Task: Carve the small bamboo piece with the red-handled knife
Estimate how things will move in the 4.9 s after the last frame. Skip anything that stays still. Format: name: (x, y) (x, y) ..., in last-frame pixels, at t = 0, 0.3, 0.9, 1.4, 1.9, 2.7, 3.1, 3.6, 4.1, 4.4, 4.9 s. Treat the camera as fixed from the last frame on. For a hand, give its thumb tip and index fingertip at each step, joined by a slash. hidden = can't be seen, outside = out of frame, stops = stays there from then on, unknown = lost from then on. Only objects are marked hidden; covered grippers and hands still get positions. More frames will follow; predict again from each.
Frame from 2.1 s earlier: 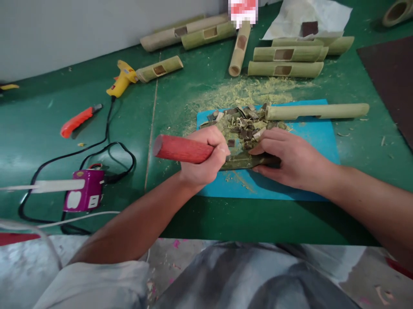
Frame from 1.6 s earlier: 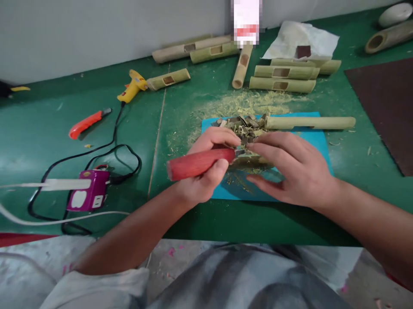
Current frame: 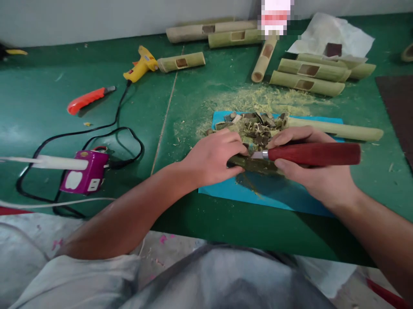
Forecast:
red-handled carving knife: (306, 154) (305, 158) (306, 161) (306, 161) (313, 164) (306, 164) stops
right hand: (269, 160)/(276, 150) (266, 167)/(273, 162) (264, 164)/(269, 161) (263, 163)/(266, 163) (265, 164)/(269, 166) (261, 164)/(263, 164) (261, 163)/(263, 163) (264, 159)/(265, 167) (260, 161)/(262, 164) (261, 159)/(263, 165) (263, 159)/(265, 164)

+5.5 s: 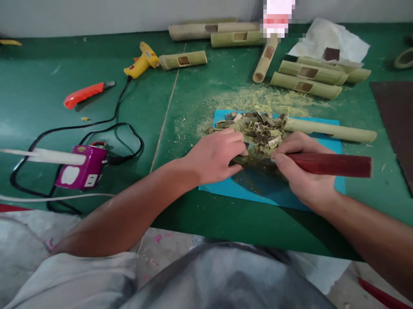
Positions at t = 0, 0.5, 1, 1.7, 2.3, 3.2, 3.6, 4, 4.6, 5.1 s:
red-handled carving knife: (318, 163) (306, 161) (322, 162) (315, 160) (332, 162) (331, 161) (334, 162) (330, 159) stops
right hand: (270, 156)/(274, 166) (263, 156)/(267, 161) (276, 152)/(285, 165) (270, 153)/(277, 162) (284, 149)/(288, 162) (280, 147)/(288, 163) (282, 148)/(288, 162) (280, 148)/(285, 161) stops

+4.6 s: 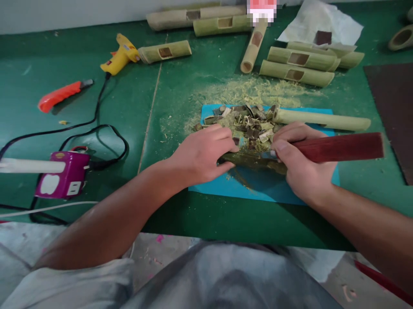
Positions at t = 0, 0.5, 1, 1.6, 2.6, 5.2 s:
red-handled carving knife: (323, 149) (323, 150) (323, 151) (325, 152) (343, 152) (192, 158)
small dark green bamboo piece: (250, 160) (250, 160) (250, 161) (250, 161) (250, 150) (243, 164)
left hand: (232, 160)/(231, 153) (232, 160)/(232, 153) (231, 160)/(232, 153) (232, 161)/(232, 153) (222, 148)/(238, 140) (226, 141)/(231, 141)
right hand: (270, 139)/(276, 156) (272, 140)/(274, 156) (270, 139)/(275, 157) (272, 139)/(277, 158) (291, 134)/(288, 143) (249, 170)/(255, 169)

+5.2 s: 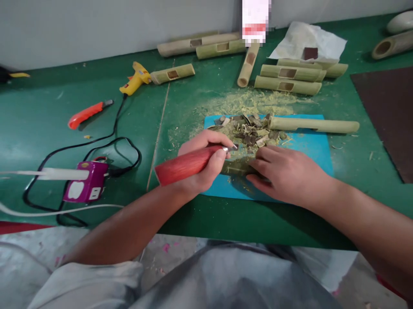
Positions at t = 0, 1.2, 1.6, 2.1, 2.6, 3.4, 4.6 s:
red-handled carving knife: (196, 162) (227, 144) (222, 145) (225, 138) (229, 135) (225, 134) (228, 139)
small dark green bamboo piece: (243, 167) (250, 162) (245, 162) stops
left hand: (224, 147)/(229, 147) (248, 144)/(244, 150) (256, 139)/(244, 149) (262, 133)/(241, 147) (262, 130)/(245, 145) (255, 131)/(238, 153) (259, 132)/(238, 154)
right hand: (249, 173)/(255, 172) (250, 167)/(252, 163) (248, 166)/(249, 164) (247, 167)/(247, 164) (247, 168)/(247, 165) (244, 166)/(246, 166) (244, 168)/(247, 170)

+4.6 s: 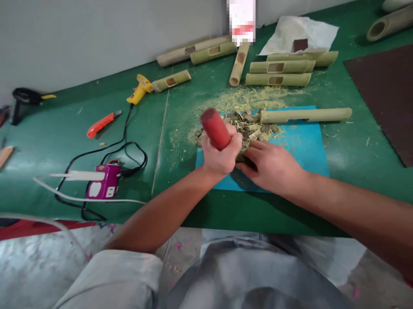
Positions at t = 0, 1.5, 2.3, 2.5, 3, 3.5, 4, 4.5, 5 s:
red-handled carving knife: (218, 135) (225, 129) (218, 135) (219, 134) (218, 137) (219, 135) (217, 138) (219, 127) (216, 132)
left hand: (246, 125)/(230, 148) (255, 128)/(233, 149) (246, 127)/(237, 144) (247, 127)/(237, 143) (248, 129)/(237, 144) (245, 129)/(237, 144) (243, 130)/(234, 145) (251, 130)/(233, 148) (247, 125)/(236, 142)

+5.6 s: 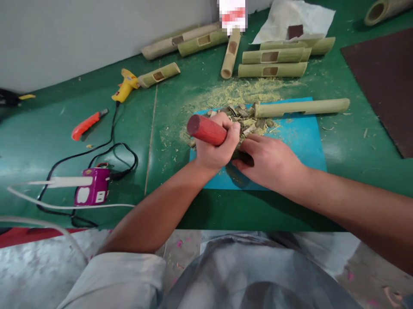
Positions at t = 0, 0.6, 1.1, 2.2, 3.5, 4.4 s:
red-handled carving knife: (211, 133) (209, 136) (199, 128) (199, 127) (206, 129) (206, 130)
left hand: (241, 122)/(230, 139) (241, 124)/(228, 142) (230, 118)/(226, 140) (230, 117)/(226, 140) (239, 127)/(224, 147) (237, 122)/(227, 140)

